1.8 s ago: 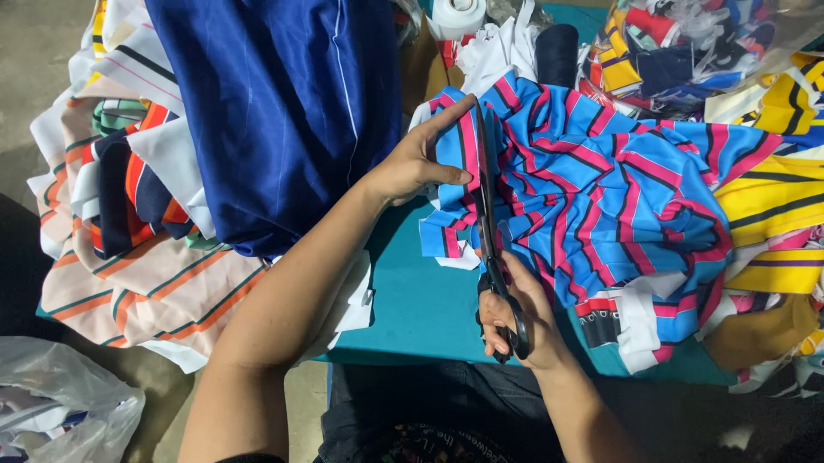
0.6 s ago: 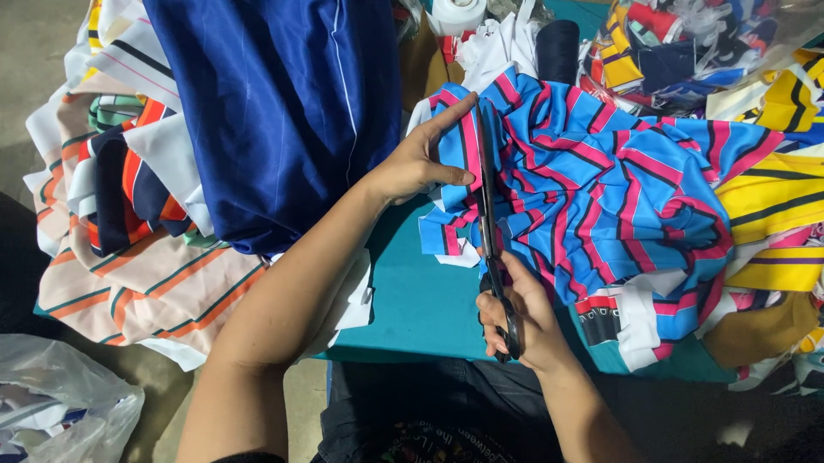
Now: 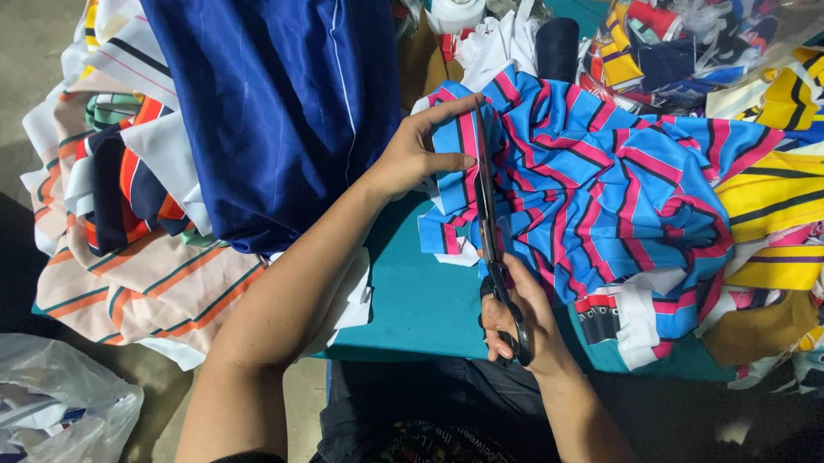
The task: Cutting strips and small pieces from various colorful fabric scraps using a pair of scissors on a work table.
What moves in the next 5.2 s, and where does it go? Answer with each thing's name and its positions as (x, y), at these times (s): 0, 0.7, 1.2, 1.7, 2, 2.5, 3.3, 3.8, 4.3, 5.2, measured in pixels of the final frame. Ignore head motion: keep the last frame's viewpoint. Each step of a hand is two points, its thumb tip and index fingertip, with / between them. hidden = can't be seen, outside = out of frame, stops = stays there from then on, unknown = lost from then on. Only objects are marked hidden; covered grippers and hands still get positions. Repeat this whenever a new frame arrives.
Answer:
left hand: (475, 161)/(477, 92) (479, 178)/(478, 92) (474, 177)/(478, 91) (466, 139)/(473, 97) (470, 155)/(476, 92) (473, 164)/(477, 92) (470, 157)/(474, 90) (469, 162)/(474, 87) (470, 165)/(477, 90) (466, 140)/(471, 94)
right hand: (487, 306)/(479, 251) (478, 301)/(480, 249) stops

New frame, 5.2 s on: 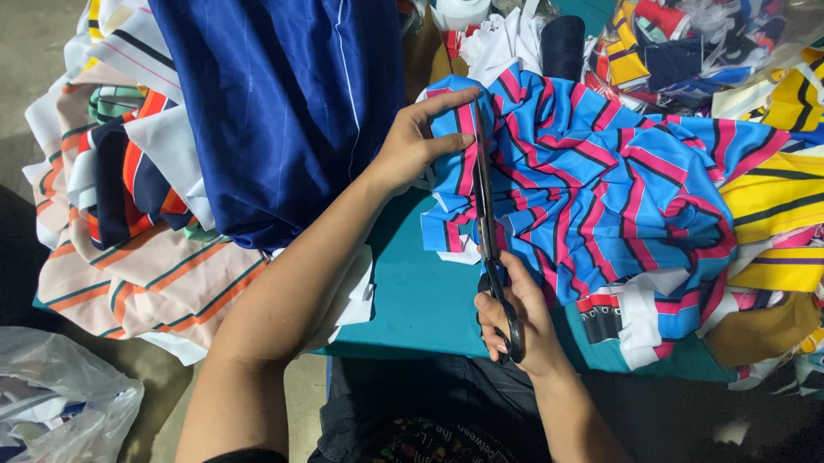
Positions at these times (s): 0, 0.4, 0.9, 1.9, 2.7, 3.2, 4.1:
left hand: (469, 138)/(475, 92) (474, 151)/(478, 85) (474, 153)/(477, 84) (474, 160)/(479, 85) (476, 170)/(484, 86) (469, 133)/(478, 91) (476, 160)/(482, 87)

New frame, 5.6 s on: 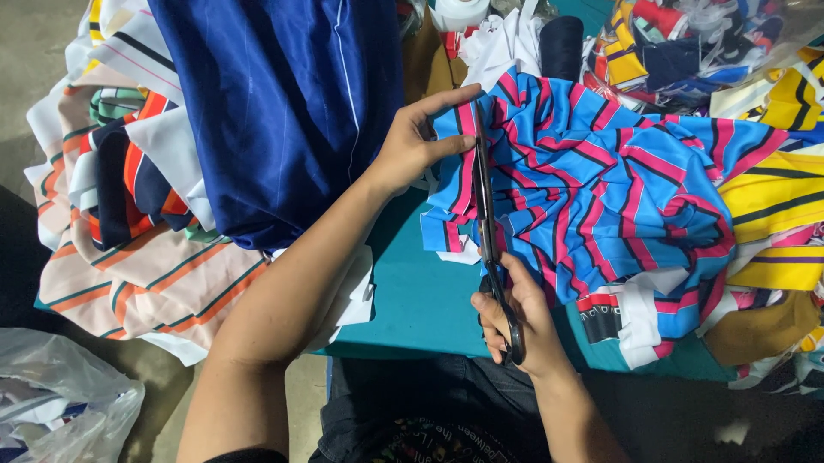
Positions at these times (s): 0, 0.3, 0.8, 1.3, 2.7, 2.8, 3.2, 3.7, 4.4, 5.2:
left hand: (469, 141)/(477, 93) (469, 147)/(474, 87) (474, 157)/(479, 85) (469, 141)/(478, 89) (473, 159)/(477, 81) (473, 160)/(477, 81) (473, 161)/(477, 81) (474, 159)/(477, 80) (473, 148)/(481, 90) (472, 151)/(477, 84)

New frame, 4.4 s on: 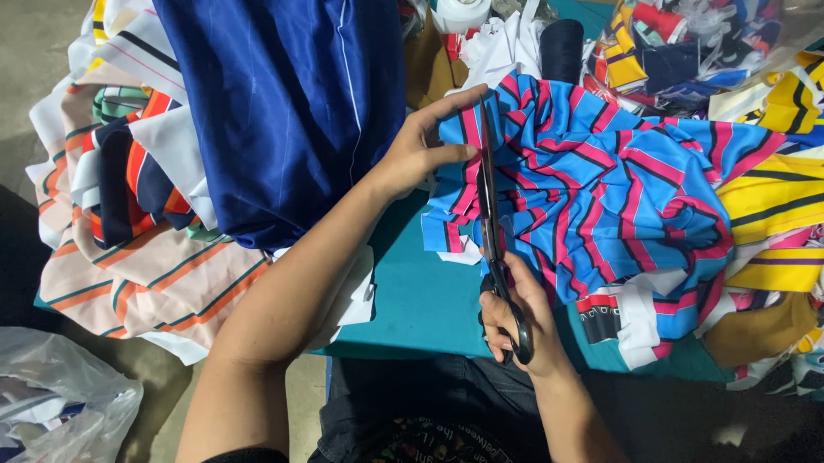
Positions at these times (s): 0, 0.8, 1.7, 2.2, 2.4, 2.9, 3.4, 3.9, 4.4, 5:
left hand: (474, 149)/(482, 92) (473, 152)/(479, 86) (479, 169)/(483, 88) (476, 167)/(482, 87) (478, 171)/(484, 86) (468, 138)/(479, 94) (471, 155)/(478, 85) (474, 160)/(477, 81) (473, 163)/(477, 83) (472, 140)/(479, 89)

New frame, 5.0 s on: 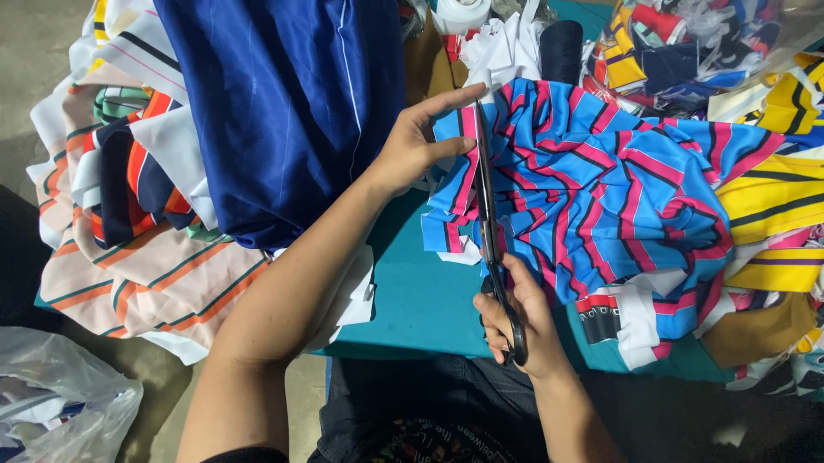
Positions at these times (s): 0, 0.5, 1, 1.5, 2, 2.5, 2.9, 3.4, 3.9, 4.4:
left hand: (472, 141)/(479, 90) (475, 153)/(475, 80) (476, 155)/(475, 80) (475, 155)/(474, 79) (475, 159)/(477, 83) (477, 164)/(478, 84) (479, 170)/(482, 88) (468, 124)/(464, 86) (463, 108)/(473, 118) (455, 96)/(463, 118)
right hand: (476, 298)/(479, 253) (478, 299)/(479, 250) (479, 301)/(480, 250) (477, 300)/(479, 253) (477, 297)/(481, 252) (471, 297)/(477, 253) (476, 297)/(481, 251) (475, 297)/(480, 250) (475, 299)/(483, 254) (490, 321)/(478, 251)

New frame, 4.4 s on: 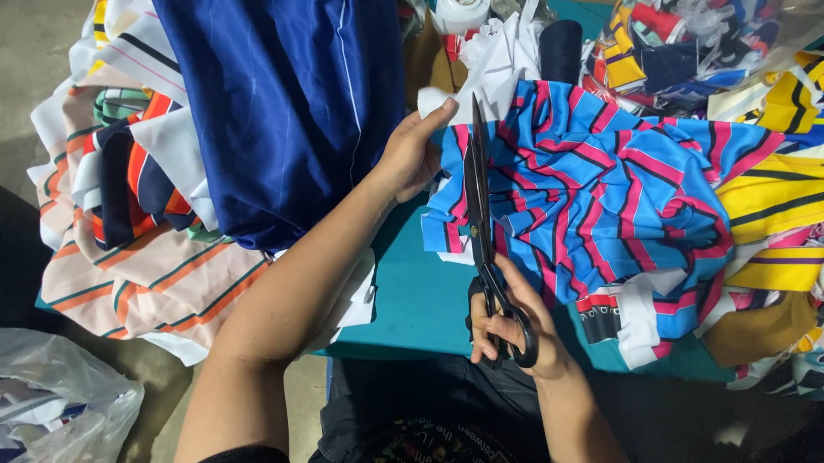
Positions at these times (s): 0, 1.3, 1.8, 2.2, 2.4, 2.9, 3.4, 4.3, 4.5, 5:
black-handled tailor scissors: (482, 239) (481, 226) (483, 216) (481, 215) (480, 215) (476, 217) (480, 214) stops
left hand: (456, 96)/(464, 118) (447, 90)/(447, 114) (454, 94)/(455, 117) (453, 93)/(452, 117) (455, 93)/(450, 119) (455, 94)/(467, 99) (464, 101)/(466, 112) (467, 99)/(468, 116) (460, 106)/(464, 121) (468, 109)/(472, 121)
right hand: (492, 321)/(479, 251) (492, 307)/(481, 239) (483, 298)/(485, 229) (474, 291)/(481, 227) (468, 290)/(480, 228) (466, 290)/(477, 232) (470, 288)/(477, 228) (460, 284)/(477, 227) stops

